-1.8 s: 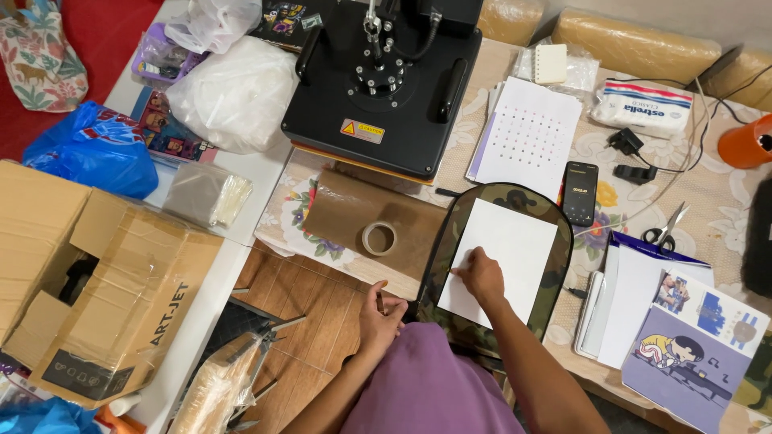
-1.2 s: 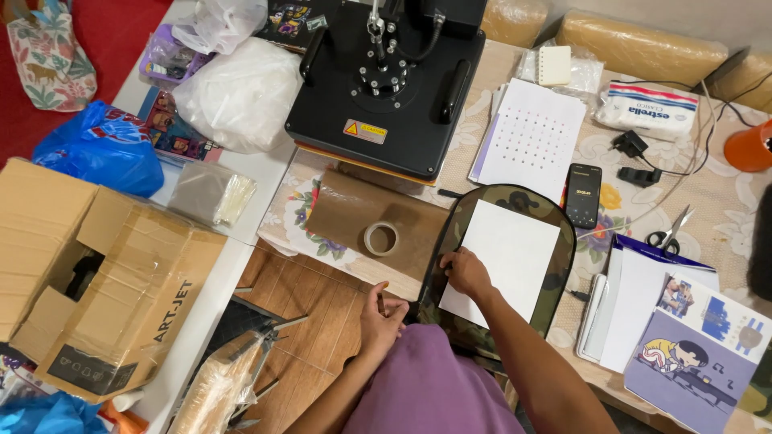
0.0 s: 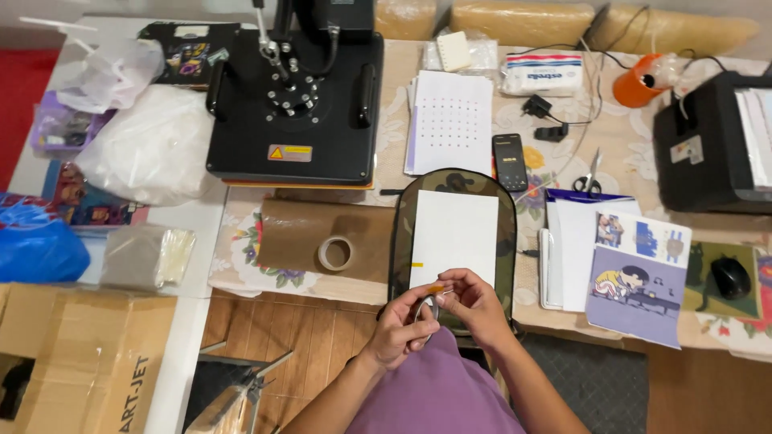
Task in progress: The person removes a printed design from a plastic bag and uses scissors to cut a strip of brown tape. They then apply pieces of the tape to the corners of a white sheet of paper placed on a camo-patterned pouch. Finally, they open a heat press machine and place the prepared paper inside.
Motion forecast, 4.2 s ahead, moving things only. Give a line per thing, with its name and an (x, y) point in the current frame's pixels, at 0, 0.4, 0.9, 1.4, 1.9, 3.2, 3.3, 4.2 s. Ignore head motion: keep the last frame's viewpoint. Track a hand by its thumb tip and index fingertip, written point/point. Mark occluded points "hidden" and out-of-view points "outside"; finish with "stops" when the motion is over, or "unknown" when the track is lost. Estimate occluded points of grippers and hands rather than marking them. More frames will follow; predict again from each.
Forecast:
thin roll of brown heat tape: (426, 316) (435, 325) (424, 306) (413, 324) (427, 319) stops
small piece of amber tape: (434, 289) (463, 293) (487, 254) (464, 194) (462, 188) hidden hidden hidden
left hand: (437, 325)/(444, 285) (462, 340)/(462, 289) (451, 313)/(441, 273) (436, 317)/(409, 293) (452, 313)/(423, 291) stops
right hand: (437, 298)/(438, 279) (462, 299)/(474, 289) (487, 256)/(495, 240) (459, 206)/(461, 189) (461, 195)/(455, 181) (453, 197)/(459, 176) (454, 196)/(461, 177) (459, 191)/(462, 191)

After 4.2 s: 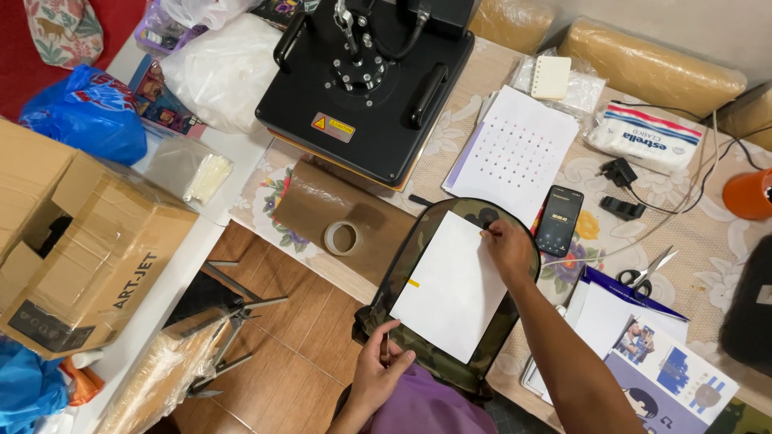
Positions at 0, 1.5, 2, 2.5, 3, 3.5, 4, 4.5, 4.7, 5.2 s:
thin roll of brown heat tape: (387, 350) (377, 401) (331, 382) (331, 379) (341, 374) (336, 375) (374, 364) (407, 341) (418, 343) (471, 327)
small piece of amber tape: hidden hidden hidden hidden hidden hidden hidden (441, 396) (449, 379) (484, 301)
left hand: (411, 353)/(400, 322) outside/(386, 381) outside/(352, 363) outside/(354, 373) outside/(367, 369) outside/(371, 369) (378, 426)/(425, 357) (428, 376)/(445, 374) (434, 373)/(446, 364) (475, 328)/(486, 323)
right hand: (486, 232)/(490, 232) outside/(405, 406) (341, 423)/(357, 424) (361, 430)/outside (357, 424)/(359, 430) outside/(359, 421) (407, 400)/(412, 406) (456, 418)/(454, 432) (450, 430)/(455, 430) (608, 308)/(617, 309)

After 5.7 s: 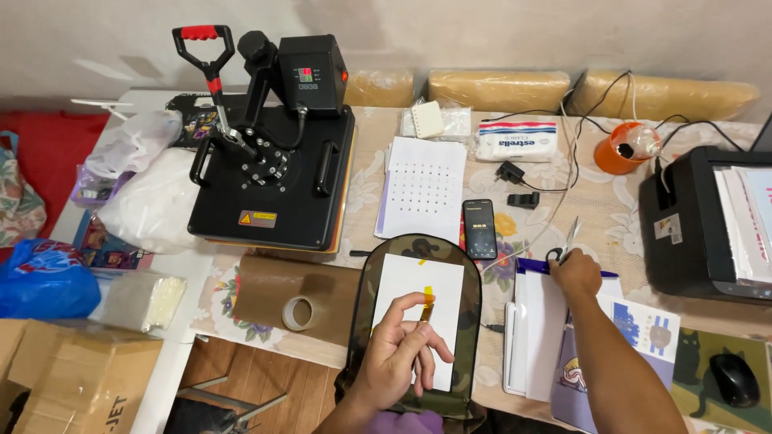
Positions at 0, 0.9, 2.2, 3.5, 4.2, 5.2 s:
thin roll of brown heat tape: (422, 328) (446, 333) (464, 370) (445, 352) (416, 351) (435, 385)
black-handled scissors: (566, 246) (590, 233) (523, 380) (570, 284) (593, 229) (582, 244)
small piece of amber tape: (428, 293) (450, 296) (480, 334) (473, 313) (422, 313) (464, 342)
left hand: (425, 325)/(434, 300) (453, 334)/(457, 303) (494, 379)/(491, 334) (459, 331)/(474, 313) (410, 339)/(418, 313) (447, 370)/(461, 333)
right hand: (551, 258)/(567, 262) (582, 242)/(587, 240) (539, 408)/(530, 375) (564, 306)/(577, 283) (586, 243)/(600, 243) (477, 354)/(479, 333)

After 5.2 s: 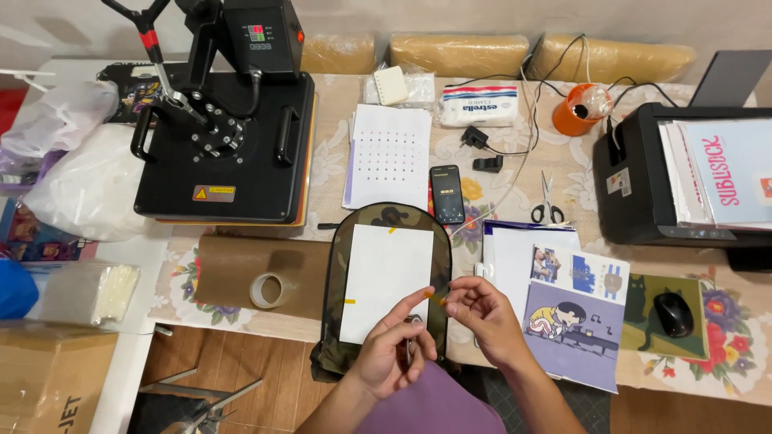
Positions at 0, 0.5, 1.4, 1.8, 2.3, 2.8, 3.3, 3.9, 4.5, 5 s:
thin roll of brown heat tape: (410, 339) (342, 343) (348, 347) (351, 347) (351, 347) (358, 346) (356, 340) (333, 354) (251, 387) (174, 326)
small piece of amber tape: (435, 297) (397, 306) (415, 307) stops
left hand: (420, 323)/(433, 288) (360, 331)/(356, 305) (368, 341)/(368, 323) (371, 340)/(371, 324) (370, 340)/(370, 324) (377, 338)/(378, 324) (377, 346)/(362, 298) (352, 393)/(322, 311) (237, 420)/(249, 412) (184, 348)/(187, 333)
right hand: (449, 306)/(450, 287) (409, 308)/(411, 297) (419, 304)/(438, 303) (422, 304)/(445, 302) (428, 308)/(438, 300) (413, 303)/(435, 304) (413, 304)/(423, 301) (330, 382)/(326, 318) (239, 429)/(254, 353) (323, 361)/(329, 320)

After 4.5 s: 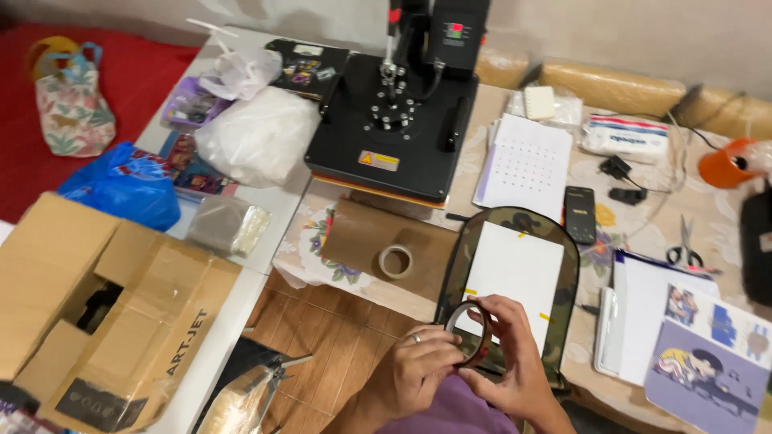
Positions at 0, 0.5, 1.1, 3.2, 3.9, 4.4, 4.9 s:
thin roll of brown heat tape: (468, 333) (316, 274) (288, 205) (277, 202) stops
left hand: (452, 359)/(462, 356) (324, 296)/(327, 284) (290, 223)/(297, 223) (484, 74)/(466, 56) (453, 136)/(448, 116) (340, 126)/(323, 108) (339, 125)/(325, 114)
right hand: (462, 366)/(479, 303) (459, 342)/(463, 306) (407, 326)/(423, 304) unknown

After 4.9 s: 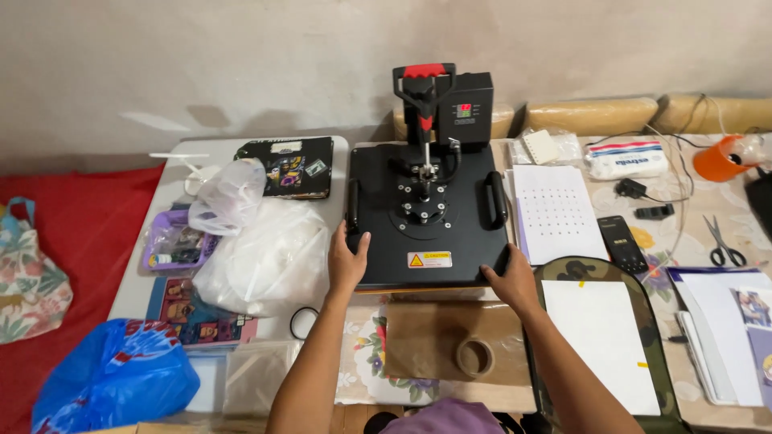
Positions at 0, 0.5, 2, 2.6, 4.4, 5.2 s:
stuffed white plastic bag: (265, 260) (265, 260) (255, 262) (214, 264) outside outside
left hand: (368, 233)/(343, 223) (328, 275)/(290, 254) (282, 280)/(253, 278) (231, 257)/(225, 250) outside outside
right hand: (484, 267)/(512, 244) (480, 273)/(512, 247) (299, 259)/(308, 265) (249, 286)/(254, 263) unknown

